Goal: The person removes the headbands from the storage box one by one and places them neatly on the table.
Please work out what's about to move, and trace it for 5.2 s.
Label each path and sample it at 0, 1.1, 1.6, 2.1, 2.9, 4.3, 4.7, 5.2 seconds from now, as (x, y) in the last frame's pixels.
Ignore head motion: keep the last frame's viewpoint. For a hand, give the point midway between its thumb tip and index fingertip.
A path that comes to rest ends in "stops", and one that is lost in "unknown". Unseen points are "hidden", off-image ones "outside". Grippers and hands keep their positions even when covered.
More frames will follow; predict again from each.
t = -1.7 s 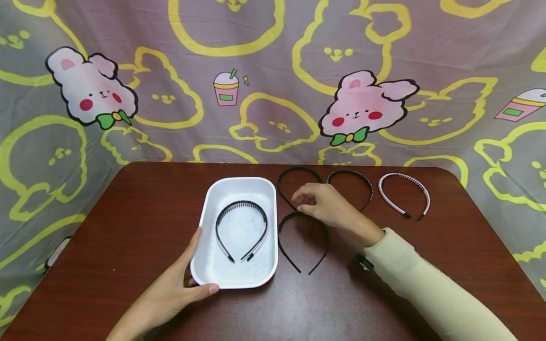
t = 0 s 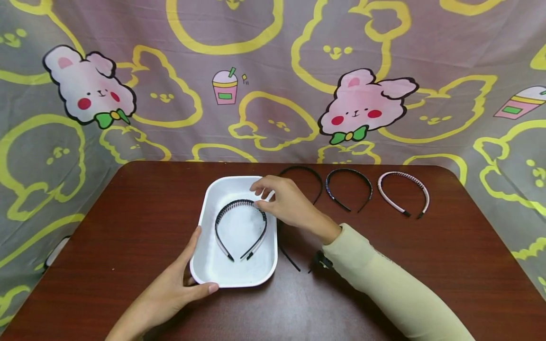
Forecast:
right hand: (252, 198) (240, 200) (237, 198) (236, 198) (238, 200) (238, 199) (237, 197) (238, 191)

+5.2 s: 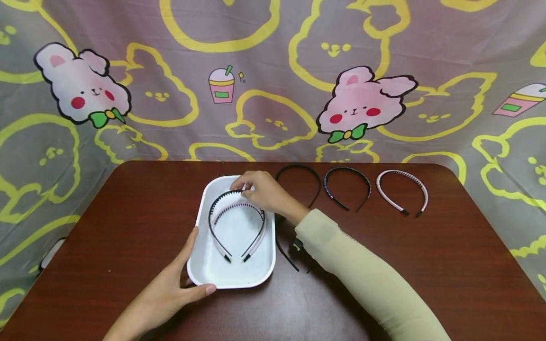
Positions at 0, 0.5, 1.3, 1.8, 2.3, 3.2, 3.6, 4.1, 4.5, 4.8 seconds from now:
black toothed headband: (237, 223) (240, 220) (265, 213) (294, 216) (318, 222) (342, 231) (352, 237) (357, 241) stops
right hand: (236, 191) (240, 189) (267, 181) (293, 185) (317, 190) (339, 201) (349, 207) (354, 211) stops

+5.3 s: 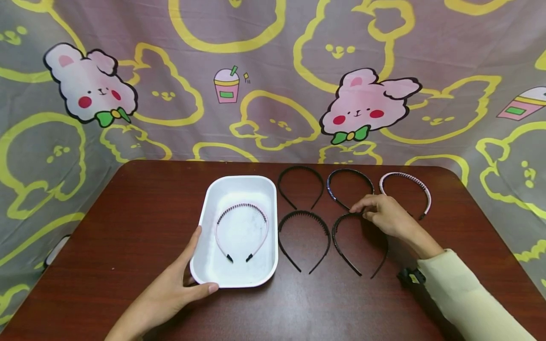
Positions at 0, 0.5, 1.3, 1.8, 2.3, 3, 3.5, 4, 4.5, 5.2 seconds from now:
right hand: (358, 214) (358, 213) (360, 207) (350, 199) (325, 199) (297, 198) (270, 202) (255, 205) (247, 203) (239, 201)

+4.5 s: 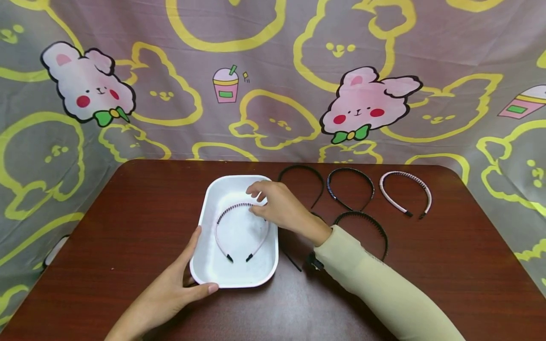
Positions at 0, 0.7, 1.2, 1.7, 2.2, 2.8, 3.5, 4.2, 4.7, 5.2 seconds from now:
right hand: (247, 202) (239, 201) (236, 200) (236, 201) (239, 203) (242, 201) (244, 203) (244, 201) (241, 201) (239, 199)

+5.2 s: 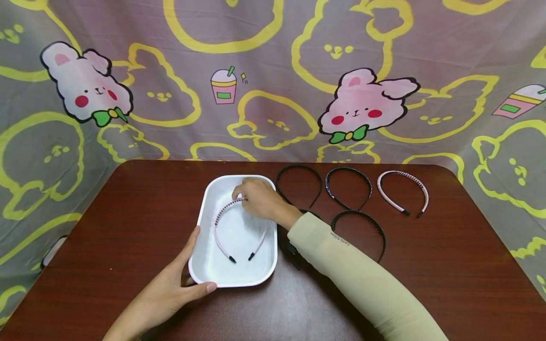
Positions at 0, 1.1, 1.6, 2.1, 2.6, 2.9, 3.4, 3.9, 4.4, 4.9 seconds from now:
pink toothed headband with black tips: (241, 228) (238, 228) (238, 227) (244, 222) (251, 221) (259, 220) (274, 216) (297, 212) (323, 213) (353, 217)
right hand: (238, 199) (236, 200) (237, 197) (241, 191) (248, 187) (255, 186) (271, 183) (293, 182) (322, 181) (351, 186)

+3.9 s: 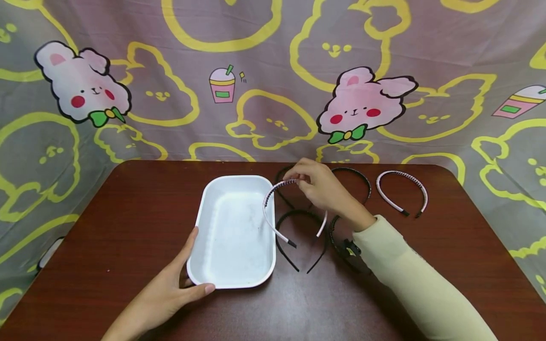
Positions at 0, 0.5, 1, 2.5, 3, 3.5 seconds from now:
pink toothed headband with black tips: (295, 211) (322, 212) (352, 216) (414, 237) (422, 243) (417, 244)
right hand: (292, 181) (320, 180) (350, 185) (408, 208) (414, 215) (411, 216)

